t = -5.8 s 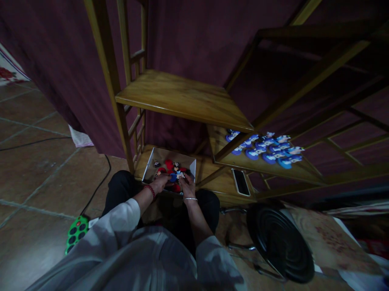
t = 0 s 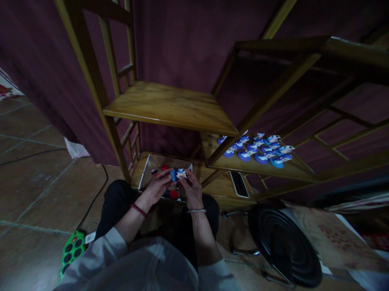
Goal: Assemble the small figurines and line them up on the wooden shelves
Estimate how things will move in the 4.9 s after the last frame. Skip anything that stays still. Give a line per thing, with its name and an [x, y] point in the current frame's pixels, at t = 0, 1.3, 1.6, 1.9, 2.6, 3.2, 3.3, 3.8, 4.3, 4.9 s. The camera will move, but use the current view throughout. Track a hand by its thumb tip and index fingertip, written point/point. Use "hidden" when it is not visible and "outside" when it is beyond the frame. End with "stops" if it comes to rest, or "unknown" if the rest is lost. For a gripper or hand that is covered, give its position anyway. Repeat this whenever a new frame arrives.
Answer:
small figurine with blue round base: [179, 175] [180, 175] [178, 175] [178, 176] [183, 184] [181, 185] [181, 185] [181, 180] stops
left hand: [172, 176]/[173, 170] [173, 175]/[173, 171] [172, 175]/[172, 173] [172, 175]/[173, 174] [178, 184]/[178, 182] [176, 187]/[176, 183] [176, 187]/[176, 182] [176, 186]/[175, 177] [177, 184]/[176, 175] [175, 181]/[177, 175]
right hand: [181, 176]/[183, 170] [179, 177]/[181, 171] [179, 177]/[180, 171] [178, 178]/[180, 173] [184, 187]/[185, 180] [181, 188]/[182, 183] [180, 187]/[181, 182] [181, 183]/[183, 177] [185, 181]/[185, 175] [185, 181]/[185, 174]

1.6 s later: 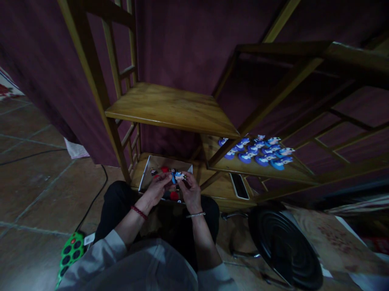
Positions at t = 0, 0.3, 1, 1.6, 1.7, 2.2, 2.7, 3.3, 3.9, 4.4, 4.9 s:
small figurine with blue round base: [179, 176] [179, 177] [183, 186] [181, 187] [181, 186] [181, 182] stops
left hand: [172, 176]/[173, 174] [173, 177]/[173, 176] [179, 186]/[178, 183] [177, 188]/[176, 185] [176, 189]/[176, 184] [176, 187]/[175, 178] [177, 186]/[177, 176] [175, 183]/[177, 177] [175, 183]/[176, 179] stops
right hand: [179, 179]/[181, 173] [179, 180]/[181, 175] [184, 189]/[185, 182] [181, 190]/[182, 184] [181, 189]/[182, 184] [182, 185]/[184, 179] [185, 183]/[185, 177] [185, 183]/[185, 176] [185, 183]/[185, 176] [184, 183]/[184, 176] [182, 183]/[182, 176]

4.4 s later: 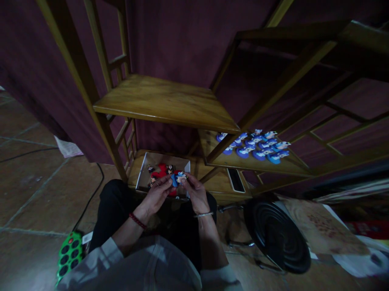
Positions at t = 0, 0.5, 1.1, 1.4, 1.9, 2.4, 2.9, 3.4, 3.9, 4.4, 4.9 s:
left hand: [172, 180]/[174, 176] [171, 180]/[172, 178] [170, 180]/[172, 178] [170, 180]/[172, 178] [170, 180]/[171, 179] [169, 180]/[169, 179] [170, 181]/[170, 179] [170, 184]/[169, 176] [173, 186]/[169, 176] [173, 187]/[171, 177] [174, 190]/[172, 178]
right hand: [182, 180]/[182, 173] [180, 180]/[180, 173] [179, 180]/[179, 172] [179, 181]/[179, 172] [178, 182]/[176, 173] [176, 182]/[174, 173] [176, 181]/[174, 172] [176, 181]/[175, 172] [175, 181]/[177, 174] [175, 180]/[178, 176] [176, 179]/[181, 178]

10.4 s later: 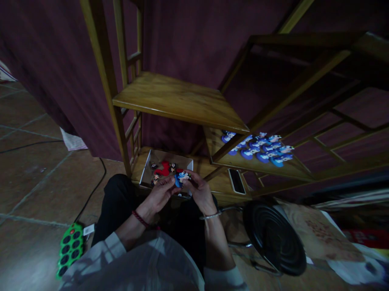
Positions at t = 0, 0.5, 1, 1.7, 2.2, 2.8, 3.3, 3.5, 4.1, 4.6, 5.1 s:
left hand: [175, 179]/[178, 180] [176, 179]/[178, 181] [175, 179]/[177, 181] [176, 179]/[177, 176] [177, 181]/[176, 175] [181, 185]/[176, 175] [182, 185]/[177, 175] [181, 185]/[178, 175] [181, 184]/[179, 174] [183, 183]/[182, 175] [185, 185]/[185, 178]

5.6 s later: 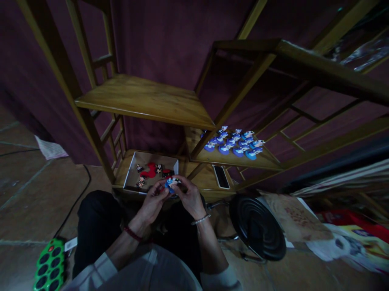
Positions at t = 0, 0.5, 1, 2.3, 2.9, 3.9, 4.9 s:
small figurine with blue round base: [172, 184] [179, 192] [202, 206] [248, 201] [240, 209] [271, 202] [292, 171]
left hand: [169, 189]/[169, 181] [177, 199]/[174, 189] [203, 216]/[197, 205] [256, 212]/[246, 198] [246, 219]/[237, 207] [277, 209]/[266, 197] [288, 177]/[288, 170]
right hand: [173, 185]/[172, 178] [181, 194]/[178, 184] [204, 208]/[200, 196] [251, 204]/[245, 194] [241, 213]/[237, 203] [273, 204]/[267, 194] [297, 175]/[289, 165]

